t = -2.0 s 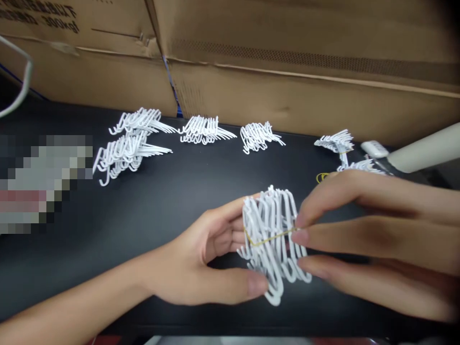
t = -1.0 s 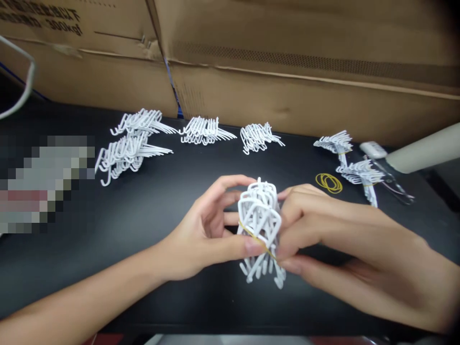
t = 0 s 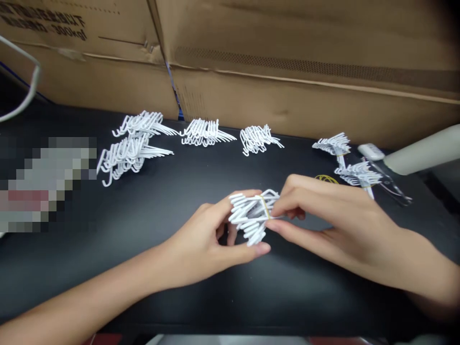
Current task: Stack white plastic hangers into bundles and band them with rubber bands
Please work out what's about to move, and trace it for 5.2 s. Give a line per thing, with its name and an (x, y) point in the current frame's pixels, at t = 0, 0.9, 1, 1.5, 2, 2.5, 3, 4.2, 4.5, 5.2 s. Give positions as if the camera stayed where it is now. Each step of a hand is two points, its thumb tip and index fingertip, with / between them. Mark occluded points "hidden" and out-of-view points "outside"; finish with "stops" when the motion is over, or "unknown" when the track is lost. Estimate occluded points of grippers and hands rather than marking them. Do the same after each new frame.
banded bundle of white hangers: (252, 216) (254, 232) (254, 233) (258, 251) (258, 263) (270, 256) (261, 235) (260, 220) (265, 231) (267, 250)
yellow rubber band: (264, 208) (270, 229) (270, 229) (272, 239) (275, 252) (279, 267) (252, 224) (259, 223) (267, 230) (271, 238)
left hand: (264, 252)/(265, 199) (259, 250)/(252, 223) (258, 251)/(252, 224) (265, 269)/(257, 241) (262, 275)/(255, 249) (264, 266)/(263, 254) (254, 207)/(270, 229) (260, 237)/(255, 214) (265, 249)/(263, 221) (270, 244)/(266, 238)
right hand: (278, 227)/(274, 224) (269, 248)/(251, 209) (272, 246)/(249, 213) (277, 258)/(255, 243) (280, 283)/(261, 252) (288, 246)/(277, 224) (278, 211)/(262, 193) (278, 250)/(259, 217) (282, 255)/(275, 228) (287, 251)/(291, 245)

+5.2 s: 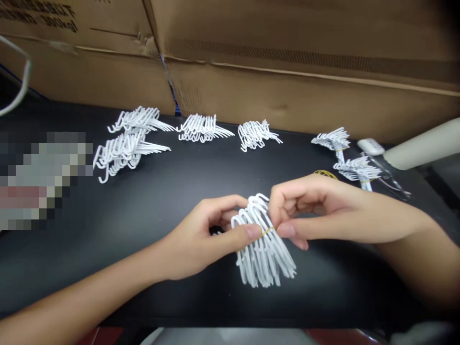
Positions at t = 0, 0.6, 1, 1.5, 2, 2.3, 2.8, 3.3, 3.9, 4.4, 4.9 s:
banded bundle of white hangers: (262, 243) (258, 238) (255, 211) (255, 216) (265, 222) (265, 220) (260, 205) (245, 196) stops
yellow rubber band: (266, 232) (257, 225) (258, 210) (263, 206) (265, 213) (267, 211) (261, 199) (243, 191) (244, 194) (245, 193) (240, 195)
left hand: (265, 237)/(262, 232) (258, 215)/(257, 232) (256, 213)/(248, 203) (240, 222)/(251, 232) (244, 221)/(257, 219) (242, 222)/(252, 196) (247, 215)/(258, 185) (256, 210)/(257, 188) (251, 205)/(254, 187) (251, 202)/(253, 182) (255, 208)/(259, 196)
right hand: (281, 244)/(285, 238) (278, 229)/(280, 226) (285, 219)/(267, 184) (280, 193)/(254, 167) (276, 211)/(259, 184) (278, 206)/(260, 183) (270, 185)/(258, 170) (262, 201)/(258, 197) (266, 194)/(261, 197) (271, 195)/(262, 192) (262, 208)/(260, 211)

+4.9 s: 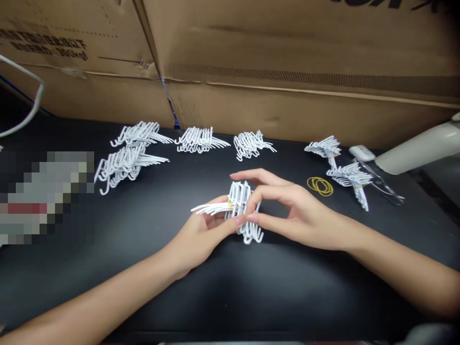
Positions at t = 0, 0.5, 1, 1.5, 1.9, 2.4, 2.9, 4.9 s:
banded bundle of white hangers: (240, 207) (240, 209) (238, 211) (248, 231) (248, 230) (248, 227) (234, 213) (294, 159)
yellow rubber band: (234, 204) (235, 205) (232, 217) (250, 234) (251, 235) (255, 234) (237, 210) hidden
loose stack of white hangers: (252, 145) (252, 145) (252, 145) (252, 145) (252, 145) (252, 145) (252, 145) (235, 155)
left hand: (248, 217)/(252, 205) (247, 217)/(251, 204) (240, 227)/(247, 202) (230, 233)/(231, 235) (239, 243)/(233, 221) (243, 243)/(234, 228) (231, 195)/(234, 225) (315, 244)/(316, 219)
right hand: (253, 217)/(252, 220) (256, 210)/(256, 213) (254, 194)/(250, 197) (266, 229)/(249, 210) (262, 219)/(247, 207) (259, 214)/(247, 206) (243, 207)/(246, 207) (233, 158)/(228, 146)

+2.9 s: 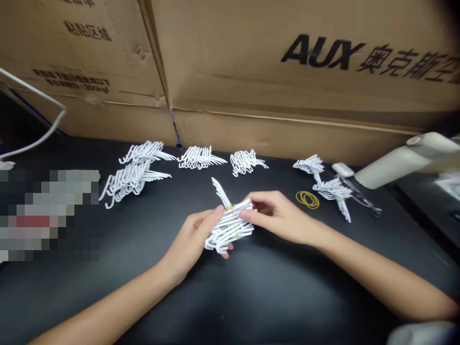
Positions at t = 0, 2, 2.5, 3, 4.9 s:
banded bundle of white hangers: (231, 225) (275, 177) stops
loose stack of white hangers: (247, 162) (231, 172) (185, 192) (191, 186) (191, 186)
left hand: (229, 208)/(232, 235) (303, 252)/(304, 229) unknown
right hand: (240, 218)/(242, 218) (230, 174)/(226, 164) (184, 200)/(180, 185) (221, 183)/(216, 177) (207, 206)/(209, 207)

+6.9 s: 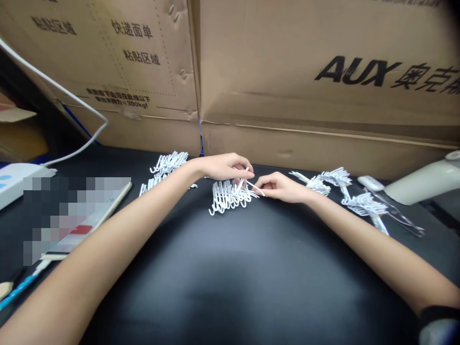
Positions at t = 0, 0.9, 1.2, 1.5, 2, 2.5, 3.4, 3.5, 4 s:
white plastic hanger: (244, 179) (254, 174) (256, 174) (256, 171) (258, 172) (260, 172) (259, 169) (258, 163) (252, 156)
white plastic hanger: (249, 193) (266, 174) (261, 175) (260, 173) (263, 173) (268, 173) (262, 170) hidden hidden
left hand: (255, 178)/(254, 179) (267, 178)/(263, 167) (270, 176)/(263, 165) (270, 173)/(268, 161) (273, 175)/(270, 163) (275, 177)/(271, 162) (275, 170)/(273, 154) (271, 162)/(268, 148) (267, 154)/(262, 142)
right hand: (256, 194)/(255, 196) (278, 182)/(277, 184) (276, 179)/(274, 184) (273, 178)/(272, 181) (277, 180)/(274, 183) (282, 177)/(278, 181) (275, 170)/(273, 174) (282, 151)/(277, 161) (258, 194)/(257, 197)

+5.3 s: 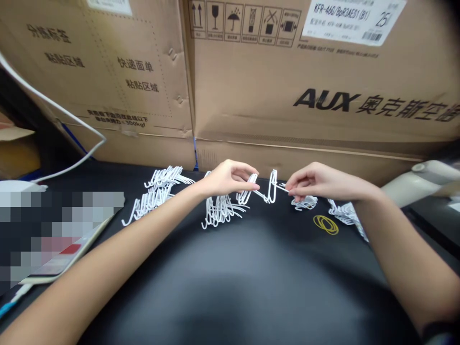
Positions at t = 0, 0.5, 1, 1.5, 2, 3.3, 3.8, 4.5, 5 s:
white plastic hanger: (247, 189) (252, 190) (252, 184) (251, 183) (251, 184) (240, 180) (241, 182) (245, 187) (251, 189)
white plastic hanger: (272, 187) (261, 189) (259, 183) (255, 183) (254, 184) hidden hidden hidden hidden
white plastic hanger: hidden hidden hidden hidden hidden hidden (239, 203) (270, 184) (254, 182)
left hand: (261, 190)/(260, 177) (265, 190)/(262, 178) (264, 182)/(257, 172) (263, 181)/(256, 169) (263, 180)/(259, 170) (244, 159)/(247, 166) (244, 165)/(247, 168) (249, 165)/(248, 177) (252, 166)/(253, 177)
right hand: (289, 194)/(287, 196) (277, 197)/(275, 199) (277, 190)/(274, 190) (275, 189)/(271, 189) (269, 191)/(266, 193) (262, 182)/(257, 185) (256, 202)/(256, 206) (280, 194)/(283, 195) (262, 195)/(264, 198)

